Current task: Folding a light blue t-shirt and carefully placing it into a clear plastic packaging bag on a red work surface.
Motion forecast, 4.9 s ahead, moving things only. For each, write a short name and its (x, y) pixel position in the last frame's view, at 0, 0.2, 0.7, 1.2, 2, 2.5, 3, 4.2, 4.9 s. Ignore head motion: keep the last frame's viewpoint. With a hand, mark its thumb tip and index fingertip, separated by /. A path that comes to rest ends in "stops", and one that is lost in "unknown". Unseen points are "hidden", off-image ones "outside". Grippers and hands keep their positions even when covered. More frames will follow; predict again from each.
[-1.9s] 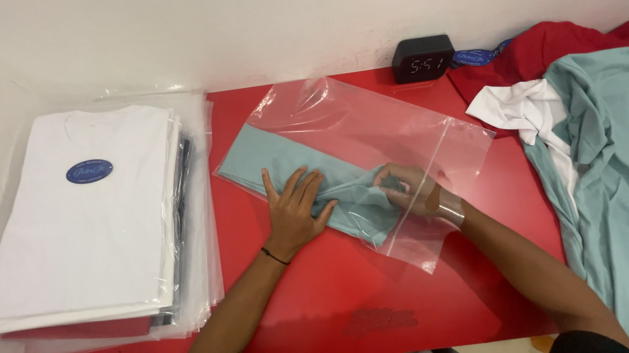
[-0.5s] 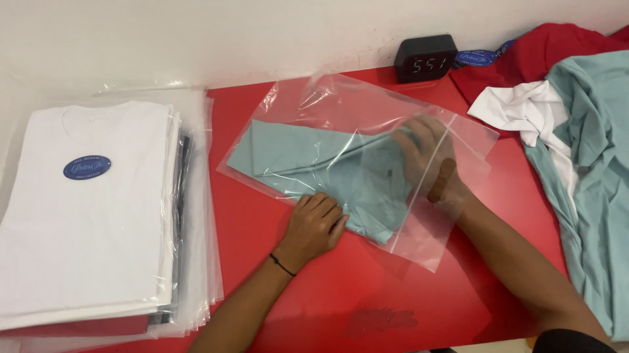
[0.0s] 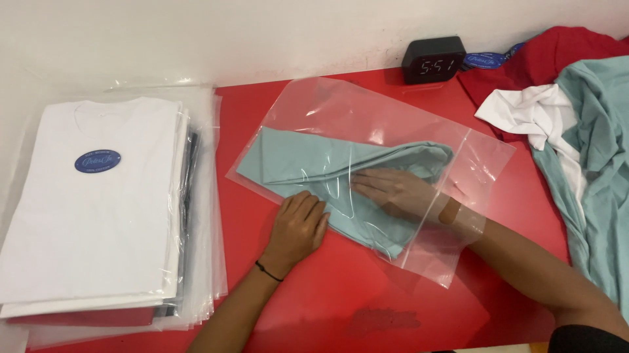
light blue t-shirt: (339, 186) (339, 185) (344, 183) (342, 190) (337, 189) (334, 190) (328, 187) (323, 189) (318, 193)
clear plastic zip bag: (370, 176) (367, 177) (363, 182) (361, 191) (357, 193) (354, 195) (352, 193) (350, 191) (344, 189)
left hand: (328, 214)/(324, 206) (325, 214)/(321, 206) (323, 210)/(318, 198) (316, 205)/(304, 194) (315, 201)/(296, 175) (318, 203)/(296, 175) (320, 202)/(295, 172) (329, 207)/(317, 175) (327, 207)/(321, 176)
right hand: (373, 197)/(353, 186) (348, 188)/(326, 175) (331, 163)/(334, 124) (313, 153)/(302, 122) (300, 169)/(299, 126) (305, 181)/(295, 148) (304, 189)/(295, 149) (385, 202)/(388, 157) (486, 78)/(486, 71)

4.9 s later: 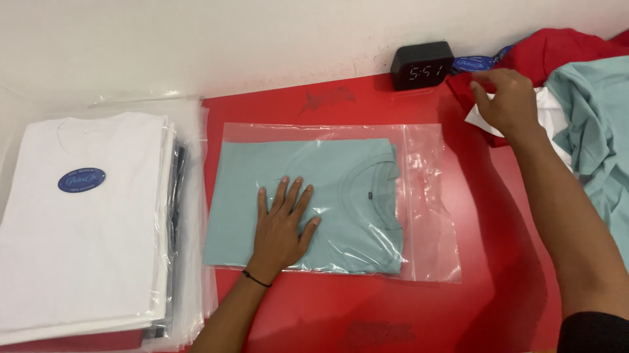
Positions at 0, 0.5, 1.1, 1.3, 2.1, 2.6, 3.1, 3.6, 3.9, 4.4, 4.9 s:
blue oval brand tag: (472, 64) (464, 64) hidden hidden (431, 119) (428, 130) (430, 133) (457, 166) (410, 179) (340, 196) (335, 196)
left hand: (318, 218)/(311, 187) (315, 217)/(311, 187) (313, 216)/(311, 188) (309, 215)/(310, 189) (291, 220)/(314, 192) (294, 219)/(312, 193) (294, 219)/(312, 192) (292, 221)/(310, 192) (293, 218)/(311, 191) (298, 213)/(302, 182) (299, 212)/(296, 181)
right hand: (474, 83)/(474, 75) (477, 67)/(470, 62) (480, 54)/(477, 52) (495, 60)/(480, 60) (439, 129)/(445, 81) (434, 140)/(438, 98) (430, 139)/(427, 105) (461, 172)/(442, 153) (411, 184)/(400, 170) (351, 207)/(332, 187) (340, 215)/(331, 176)

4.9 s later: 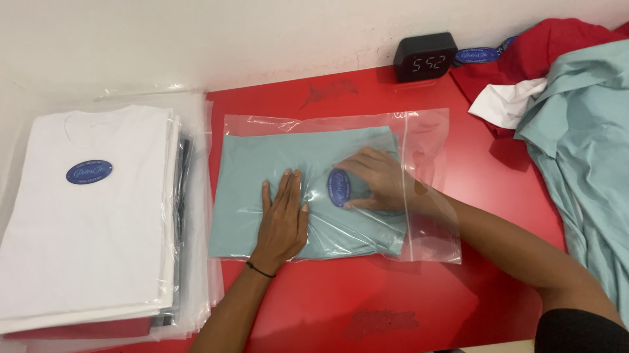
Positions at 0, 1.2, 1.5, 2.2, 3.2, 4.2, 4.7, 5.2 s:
light blue t-shirt: (310, 193) (309, 196) (303, 200) (340, 210) (348, 215) stops
clear plastic zip bag: (334, 187) (336, 188) (329, 192) (338, 200) (346, 199) (338, 197) stops
blue oval brand tag: (339, 187) (334, 181) (330, 181) (334, 174) (336, 181) stops
left hand: (304, 204)/(301, 173) (326, 205)/(295, 173) (291, 197)/(275, 172) (314, 200)/(303, 184) (272, 119)/(270, 124) (268, 119)/(270, 124) (282, 120)/(279, 125) (280, 120)/(277, 124)
right hand: (344, 207)/(335, 167) (379, 252)/(362, 220) (392, 227)/(361, 217) (366, 206)/(366, 159) (374, 203)/(365, 163) (287, 119)/(279, 70) (285, 124)/(284, 116) (287, 126)/(284, 120)

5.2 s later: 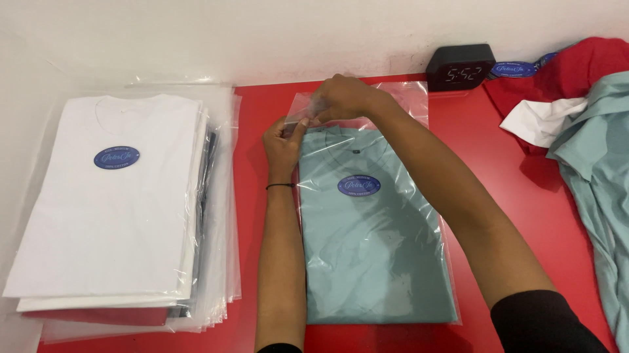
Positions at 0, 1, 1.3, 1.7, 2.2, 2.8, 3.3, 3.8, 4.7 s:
clear plastic zip bag: (368, 201) (360, 201) (360, 203) (359, 200) stops
blue oval brand tag: (359, 185) (355, 183) (354, 183) (354, 181) (354, 181) (353, 181) (350, 183) stops
left hand: (309, 119)/(306, 123) (298, 119)/(275, 110) (332, 133)/(315, 110) (330, 137)/(316, 117) (331, 136)/(317, 119) (330, 135)/(314, 118) (329, 137)/(314, 121) (334, 136)/(314, 118) (332, 135)/(320, 123)
right hand: (315, 126)/(313, 119) (358, 235)/(369, 189) (360, 234)/(367, 191) (362, 246)/(364, 199) (364, 236)/(364, 198) (362, 189)/(371, 156) (359, 165)/(370, 133) (355, 159)/(368, 126) (355, 159)/(367, 132)

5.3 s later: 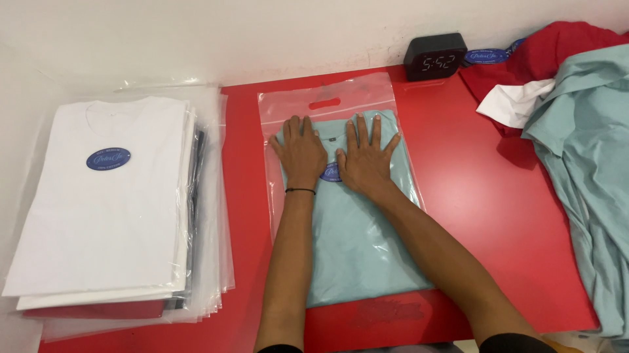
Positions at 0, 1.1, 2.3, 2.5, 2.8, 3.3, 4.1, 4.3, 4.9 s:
light blue t-shirt: (350, 204) (352, 204) (356, 204) (357, 205) (359, 204) (350, 213) (321, 201) stops
blue oval brand tag: (333, 172) (334, 171) (339, 170) (340, 171) (342, 171) (348, 177) (342, 176) stops
left hand: (314, 132)/(306, 119) (288, 119)/(255, 120) (270, 109)/(281, 109) (275, 115)/(280, 110) (280, 117)/(256, 103) (348, 174)/(313, 119) (360, 194)/(333, 138) stops
right hand: (340, 150)/(351, 124) (341, 150)/(352, 124) (340, 86)/(341, 73) (344, 76)/(347, 74) (351, 92)/(352, 83) (385, 115)/(391, 106) (420, 141)/(423, 150) (406, 128)/(409, 136) (400, 120)/(398, 131)

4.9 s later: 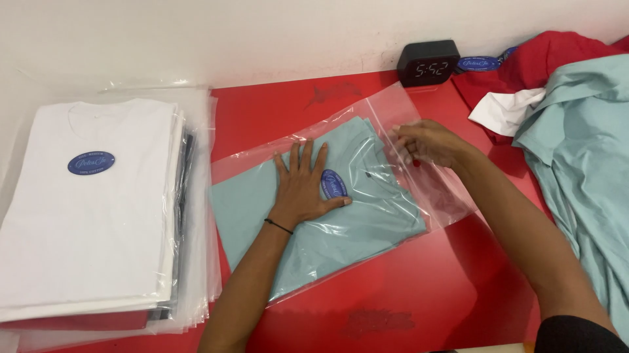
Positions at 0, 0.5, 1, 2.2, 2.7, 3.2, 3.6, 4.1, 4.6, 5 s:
right hand: (392, 128)/(390, 139) (388, 130)/(380, 128) (378, 104)/(371, 109) (354, 141)/(357, 126) (352, 131)/(362, 128) (359, 129)/(365, 126) (359, 127)/(362, 131) (374, 175)/(364, 176) (365, 126)/(362, 121) (347, 134)/(348, 122)

